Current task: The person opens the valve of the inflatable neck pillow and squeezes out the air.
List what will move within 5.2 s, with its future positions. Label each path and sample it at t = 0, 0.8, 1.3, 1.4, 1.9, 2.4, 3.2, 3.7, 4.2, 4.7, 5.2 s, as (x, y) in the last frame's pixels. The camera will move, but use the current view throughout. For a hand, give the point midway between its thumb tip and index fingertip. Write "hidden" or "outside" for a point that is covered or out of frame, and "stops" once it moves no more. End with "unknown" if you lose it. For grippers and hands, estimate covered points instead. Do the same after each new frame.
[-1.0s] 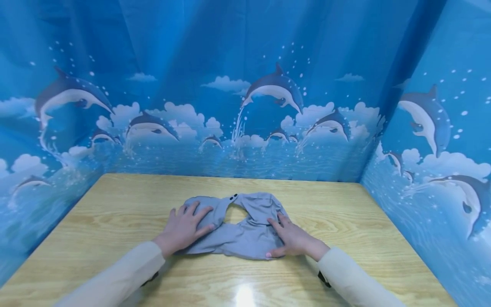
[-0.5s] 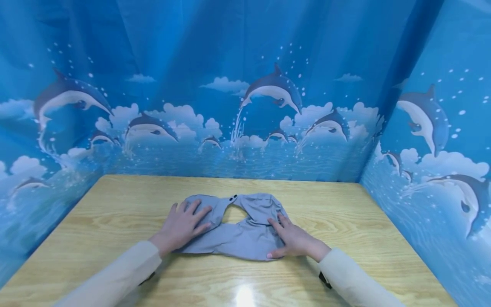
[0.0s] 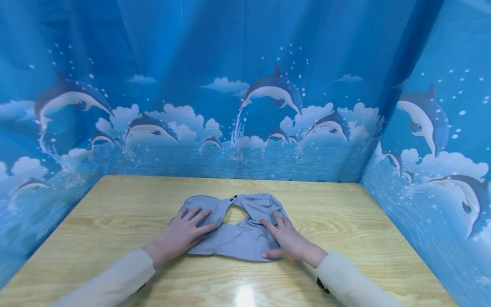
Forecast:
left hand: (212, 231) (206, 225) (209, 232) (211, 234) (212, 241) unknown
right hand: (260, 237) (266, 237) (268, 238) (268, 238) (268, 239) (267, 236) (269, 208) (276, 203) (282, 207) (284, 214) (294, 212)

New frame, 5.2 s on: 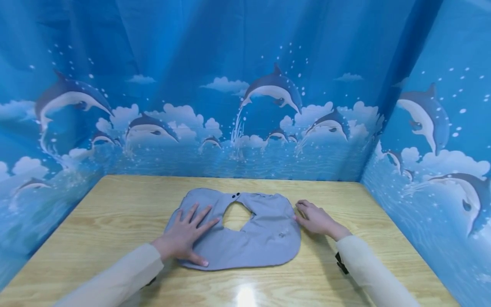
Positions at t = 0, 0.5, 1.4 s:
right hand: (294, 211) (295, 210) (266, 231)

